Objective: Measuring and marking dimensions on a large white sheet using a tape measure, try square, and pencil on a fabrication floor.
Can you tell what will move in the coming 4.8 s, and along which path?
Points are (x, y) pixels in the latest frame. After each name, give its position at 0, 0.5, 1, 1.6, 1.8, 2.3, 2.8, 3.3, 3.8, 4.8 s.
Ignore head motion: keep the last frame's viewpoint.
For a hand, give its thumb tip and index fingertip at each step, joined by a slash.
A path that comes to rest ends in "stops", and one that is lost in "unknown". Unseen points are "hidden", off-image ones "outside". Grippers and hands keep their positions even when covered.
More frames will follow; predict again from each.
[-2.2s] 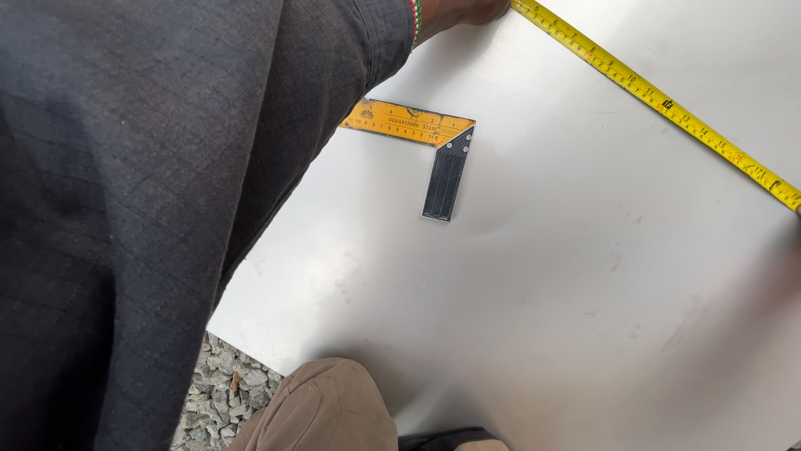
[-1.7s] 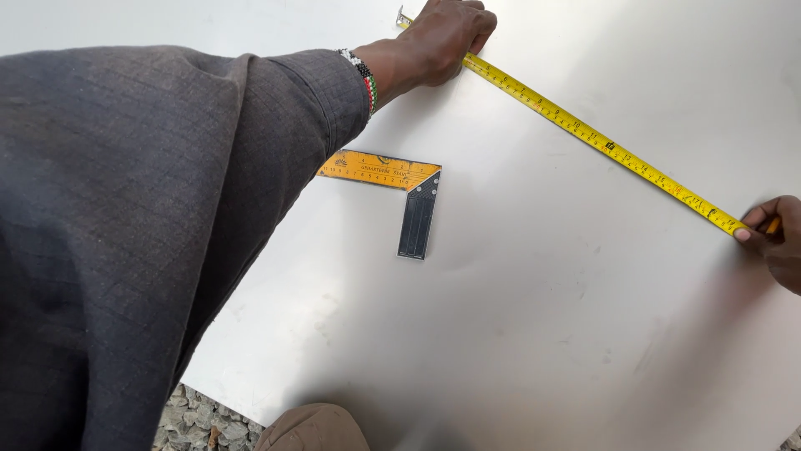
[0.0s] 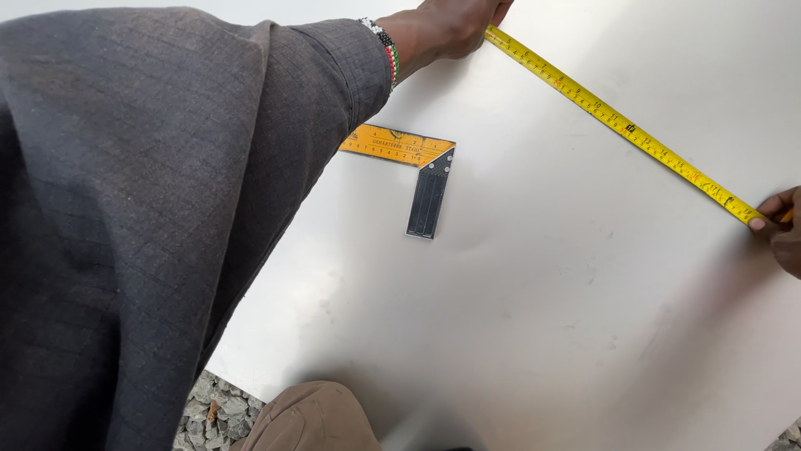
yellow tape measure: (626, 128) (616, 125) (613, 133) (617, 138) (632, 139) (721, 191) outside (738, 204) (711, 194) outside
short orange pencil: (787, 217) (780, 215) (779, 222) (787, 223) (795, 227) outside outside hidden hidden outside
right hand: (752, 217)/(765, 213) (749, 220)/(758, 213) (742, 226)/(754, 223) (749, 227)/(752, 223) (755, 229)/(755, 230) outside outside outside outside outside

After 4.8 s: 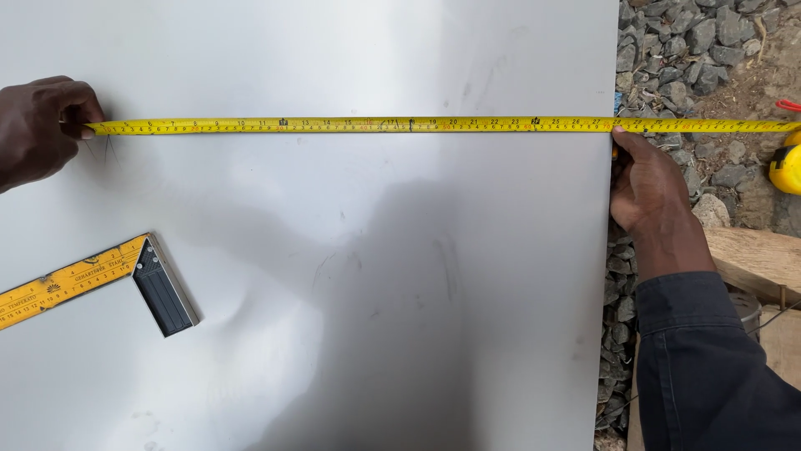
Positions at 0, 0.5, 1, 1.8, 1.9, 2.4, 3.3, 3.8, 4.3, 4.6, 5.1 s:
yellow tape measure: (787, 164) (793, 166) (795, 159) outside outside outside outside stops
short orange pencil: (615, 153) (613, 151) hidden hidden hidden (654, 150) (637, 132) (634, 131) (634, 120) (663, 119) (525, 236)
left hand: (74, 130)/(96, 132) (69, 130)/(90, 129) (67, 126)/(82, 105) (578, 113)/(589, 113) (578, 111)/(590, 114) (580, 111)/(587, 119) (573, 113)/(586, 115) stops
right hand: (614, 130)/(616, 128) (617, 134)/(616, 129) (607, 130)/(606, 123) (610, 125)/(604, 119) (610, 126)/(605, 122) (633, 140)/(652, 131) (634, 121)/(620, 124) (626, 129)/(615, 141) (625, 111)/(613, 118) (637, 128)/(640, 151) (524, 256)/(510, 241)

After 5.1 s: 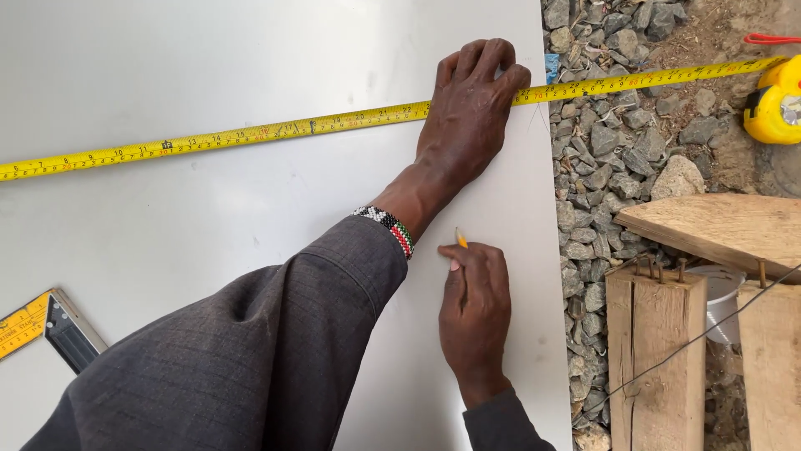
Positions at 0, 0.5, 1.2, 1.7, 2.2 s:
yellow tape measure: (775, 104) (795, 115) (614, 151) (575, 176) (587, 187)
short orange pencil: (462, 241) (457, 244) (446, 251) (603, 113) hidden
left hand: (504, 93)/(520, 89) (452, 115)/(489, 106) (337, 143)/(358, 147) (298, 171)/(325, 175) (292, 158)/(315, 161)
right hand: (462, 263)/(446, 248) (459, 272)/(441, 259) (451, 278)/(434, 267) (593, 180)/(585, 119) (567, 161)/(584, 127)

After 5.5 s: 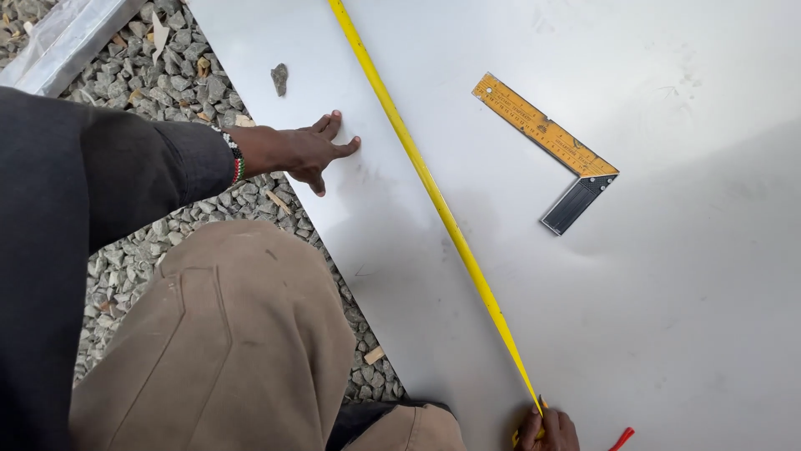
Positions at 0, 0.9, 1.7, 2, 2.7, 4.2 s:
yellow tape measure: (532, 432) (507, 428) (515, 425) (531, 422) (509, 428) (505, 433)
left hand: (317, 192)/(359, 138) (319, 194)/(356, 134) (308, 195)/(322, 152) stops
right hand: (543, 410)/(535, 409) (521, 405)/(517, 417) (533, 397)/(525, 410) (554, 390)/(545, 403) (530, 394)/(521, 407) (521, 398)/(514, 410)

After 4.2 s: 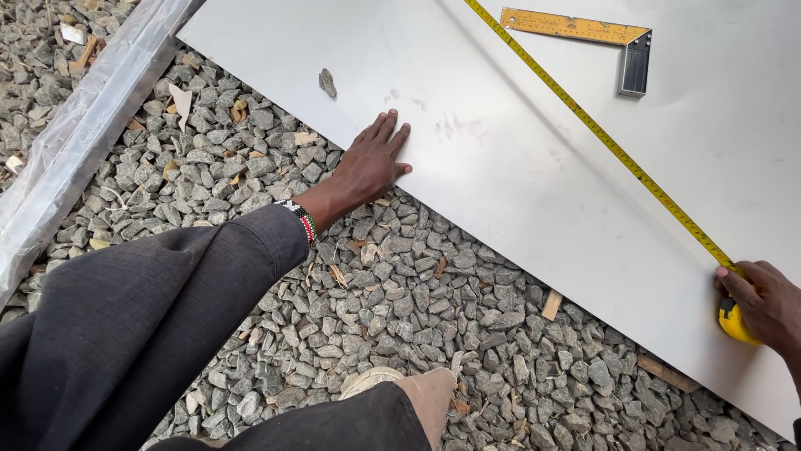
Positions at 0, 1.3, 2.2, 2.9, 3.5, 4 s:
left hand: (410, 165)/(406, 122) (411, 164)/(407, 123) (455, 238)/(469, 237) (448, 239)/(462, 242) (444, 247)/(448, 262) (442, 251)/(440, 267)
right hand: (721, 268)/(719, 291) (723, 269)/(737, 298) (725, 266)/(732, 293) (724, 266)/(740, 294) stops

